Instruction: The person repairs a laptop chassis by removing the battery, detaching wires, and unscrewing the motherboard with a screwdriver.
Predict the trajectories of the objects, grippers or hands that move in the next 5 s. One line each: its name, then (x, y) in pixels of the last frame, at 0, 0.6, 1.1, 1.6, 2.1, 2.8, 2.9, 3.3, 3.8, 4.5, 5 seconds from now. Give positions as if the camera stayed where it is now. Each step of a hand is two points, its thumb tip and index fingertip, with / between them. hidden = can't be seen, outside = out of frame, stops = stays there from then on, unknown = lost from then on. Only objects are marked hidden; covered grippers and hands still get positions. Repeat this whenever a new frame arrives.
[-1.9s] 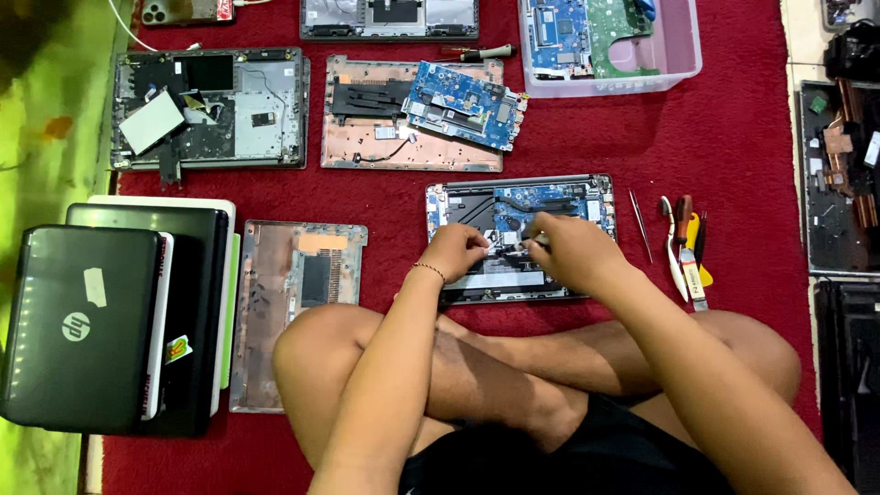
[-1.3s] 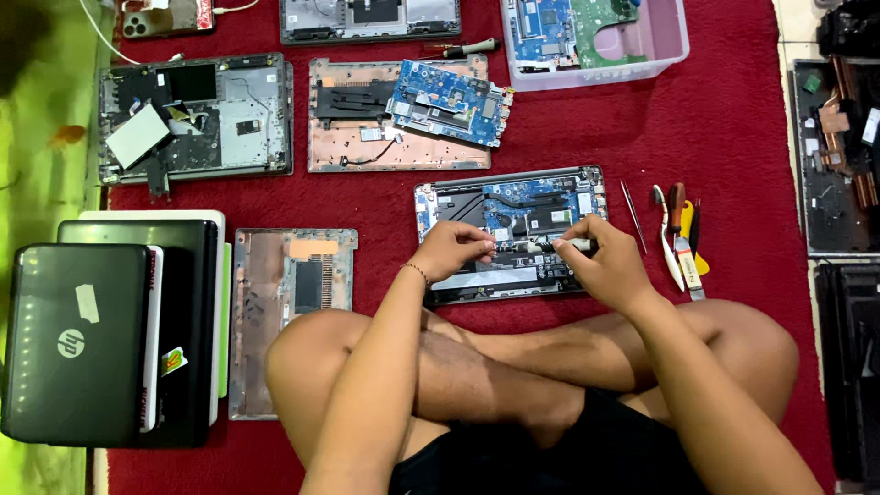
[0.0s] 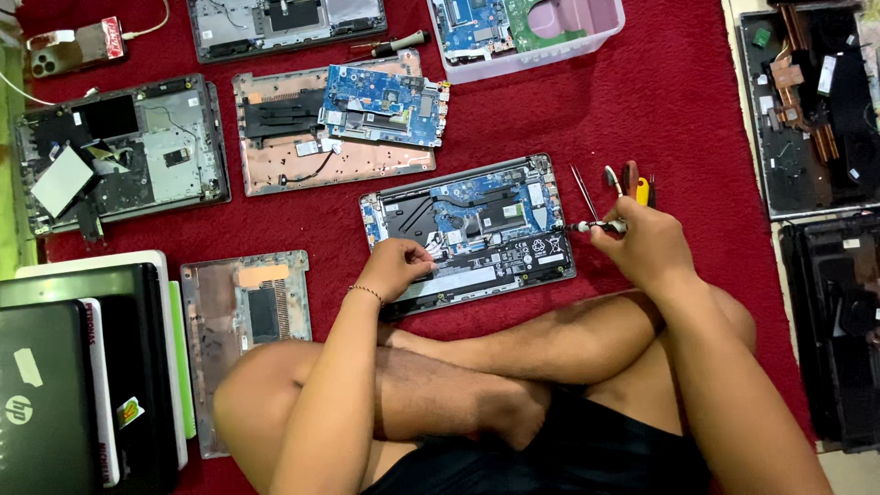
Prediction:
black and white precision screwdriver: (594, 227) (569, 226) (575, 224) (578, 220) (578, 221) (587, 223) (596, 224) (546, 243) (520, 246) (612, 267) (610, 267)
left hand: (432, 269)/(431, 264) (433, 270)/(433, 265) (430, 258)/(429, 253) (433, 260)/(429, 257) (434, 261)/(433, 253) (439, 259)/(437, 252) (443, 261)/(442, 253) (453, 259)/(456, 245) (453, 262)/(457, 245) (434, 254)/(438, 246) (431, 254)/(436, 246)
right hand: (598, 232)/(611, 222) (571, 230)/(581, 223) (577, 230)/(579, 218) (586, 228)/(577, 194) (589, 231)/(578, 192) (597, 230)/(602, 220) (605, 231)/(612, 215) (566, 245)/(568, 230) (538, 248)/(540, 234) (613, 275)/(626, 261) (613, 274)/(625, 262)

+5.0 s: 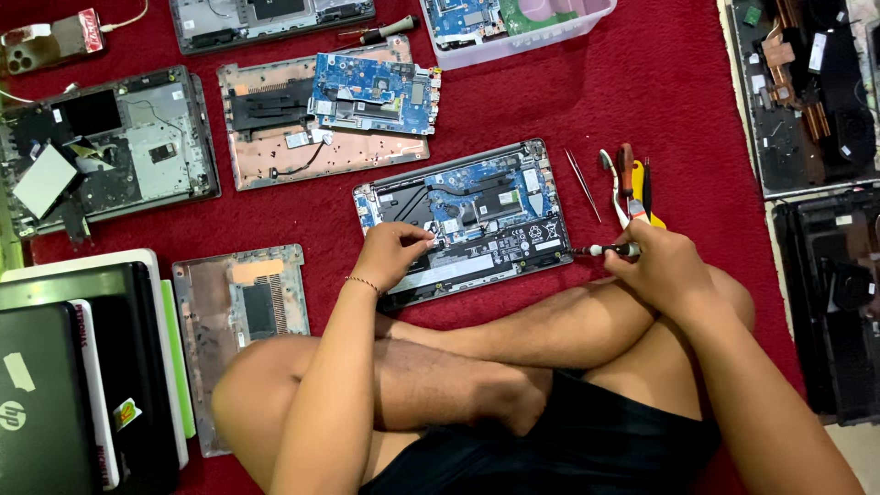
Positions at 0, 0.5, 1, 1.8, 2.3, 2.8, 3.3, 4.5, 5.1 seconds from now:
black and white precision screwdriver: (608, 250) (592, 254) (587, 250) (595, 246) (597, 248) (606, 248) (540, 252) (487, 289) (471, 290)
left hand: (428, 243)/(433, 236) (430, 248)/(434, 241) (428, 250)/(432, 245) (429, 249)/(433, 244) (429, 249)/(434, 243) (445, 251)/(448, 249) (459, 265)/(467, 252) (432, 249)/(433, 245) (429, 247)/(432, 245)
right hand: (611, 258)/(623, 245) (594, 255)/(617, 258) (594, 264)/(591, 249) (601, 260)/(595, 221) (603, 264)/(597, 219) (619, 262)/(622, 253) (560, 256)/(558, 239) (492, 296)/(495, 286) (475, 302)/(486, 292)

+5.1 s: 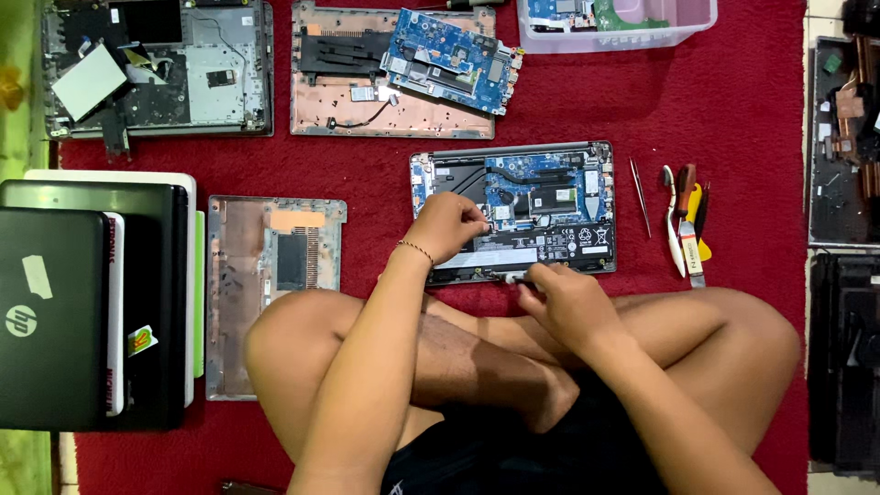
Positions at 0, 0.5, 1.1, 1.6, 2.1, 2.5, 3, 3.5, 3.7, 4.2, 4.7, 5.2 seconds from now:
black and white precision screwdriver: (518, 279) (495, 278) hidden hidden hidden (509, 277) (555, 275) (586, 255) (585, 253) (570, 257) (464, 283) (461, 280)
left hand: (484, 227)/(485, 227) (472, 199)/(475, 195) (449, 189)/(453, 183) (455, 193)/(459, 188) (462, 204)/(466, 202) (464, 208)/(470, 207) (476, 228)/(481, 228) (504, 245)/(513, 239) (505, 243)/(514, 237) (490, 228)/(499, 220) (460, 206)/(471, 201) (451, 199)/(460, 197)
right hand: (520, 291)/(533, 283) (516, 293)/(514, 292) (510, 289)/(491, 275) (511, 289)/(489, 268) (517, 287)/(488, 261) (515, 287)/(516, 266) (560, 284)/(563, 270) (604, 256)/(609, 250) (602, 253)/(608, 249) (590, 258)/(594, 254) (462, 288)/(472, 281) (462, 286)/(470, 276)

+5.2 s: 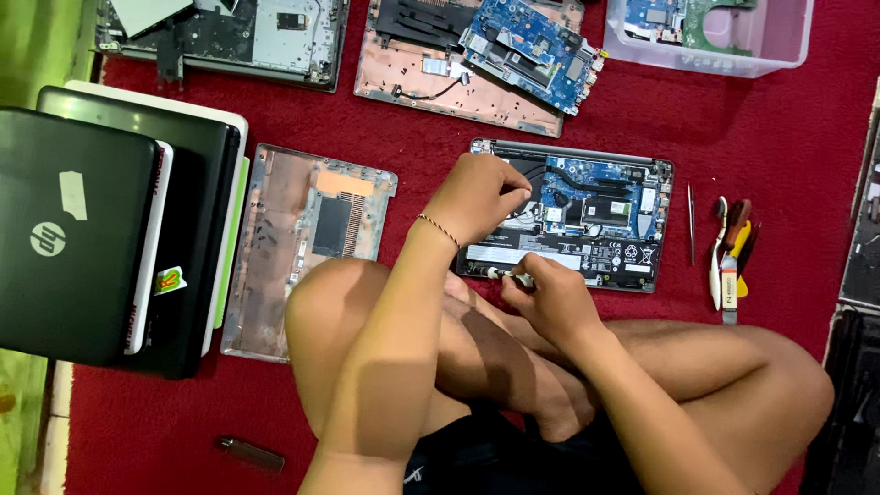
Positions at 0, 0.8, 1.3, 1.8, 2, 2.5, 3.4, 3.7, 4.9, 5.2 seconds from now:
black and white precision screwdriver: (507, 275) (489, 276) (490, 275) (471, 273) hidden hidden hidden (484, 274) (616, 282) (613, 281)
left hand: (522, 191)/(530, 191) (521, 195)/(532, 195) (521, 195)/(532, 194) (521, 194)/(531, 192) (529, 191)/(536, 191) (509, 189)/(515, 186) (505, 193)/(512, 192) (504, 197)/(513, 195) (553, 248)/(563, 243) (554, 251)/(565, 246)
right hand: (507, 281)/(518, 273) (489, 288)/(502, 281) (487, 288)/(502, 278) (488, 281)/(495, 278) (486, 286)/(485, 284) (479, 293)/(476, 275) (482, 289)/(481, 249) (487, 280)/(497, 245) (632, 289)/(638, 280) (628, 287)/(635, 281)

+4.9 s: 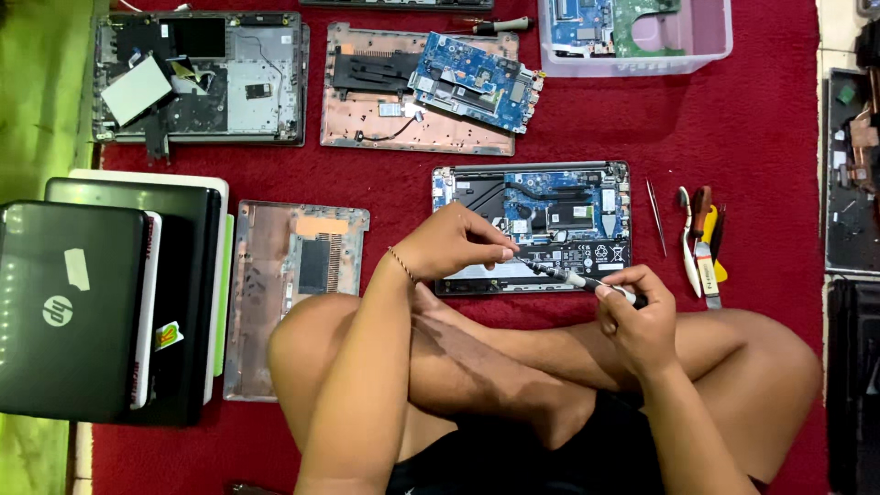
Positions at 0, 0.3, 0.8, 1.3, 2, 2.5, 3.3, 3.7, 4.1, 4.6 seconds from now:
black and white precision screwdriver: (583, 282) (581, 281) (565, 263) (373, 237) (333, 247) (339, 253) (346, 240) (516, 247) (641, 252) (640, 240)
left hand: (505, 257)/(516, 251) (507, 260)/(518, 254) (474, 249)/(482, 240) (233, 301)/(233, 291) (312, 278)/(316, 274) (299, 282)/(306, 277) (276, 278)/(284, 277) (343, 221)/(341, 218) (508, 281)/(507, 250) (480, 278)/(492, 244)
right hand: (598, 287)/(604, 277) (595, 285)/(601, 278) (581, 271)/(581, 265) (389, 261)/(374, 239) (339, 258)/(338, 242) (344, 264)/(341, 248) (348, 254)/(351, 236) (505, 255)/(507, 237) (625, 266)/(639, 263) (632, 259)/(633, 237)

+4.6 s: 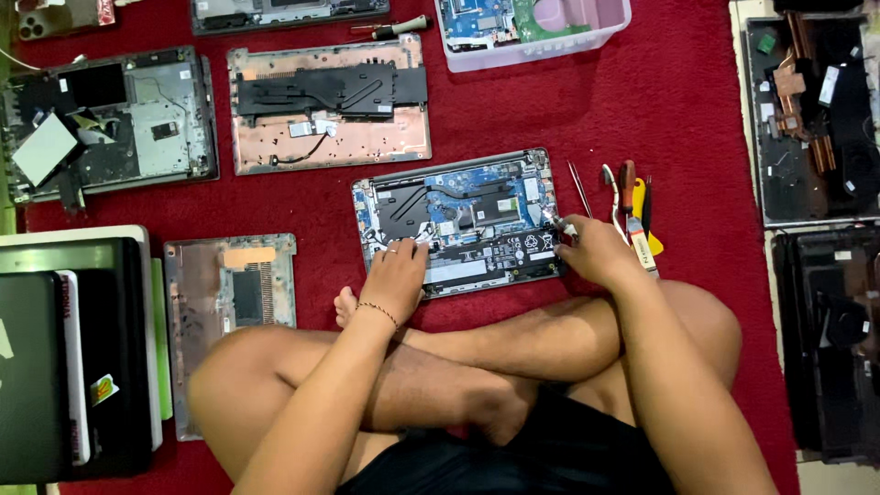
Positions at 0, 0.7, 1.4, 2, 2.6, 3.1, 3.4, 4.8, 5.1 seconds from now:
black and white precision screwdriver: (565, 228) (584, 217) (305, 187) (218, 251) (499, 204) (571, 204) (546, 214) (456, 216) (454, 216)
black laptop battery with white label: (474, 261) (491, 253) (234, 248) (203, 319) stops
left hand: (415, 288)/(421, 252) (427, 281)/(419, 260) (183, 303)/(173, 298) (210, 369)/(204, 378) (177, 328)/(168, 322) (369, 245)/(366, 246) (363, 243)/(361, 232) (405, 225)/(402, 229) (411, 241)/(416, 245)
right hand: (559, 249)/(559, 226) (560, 231)/(568, 214) (289, 213)/(289, 182) (219, 271)/(204, 248) (474, 220)/(485, 217) (556, 217)/(566, 229) (534, 223)/(546, 216) (451, 231)/(459, 224) (450, 232)/(458, 221)

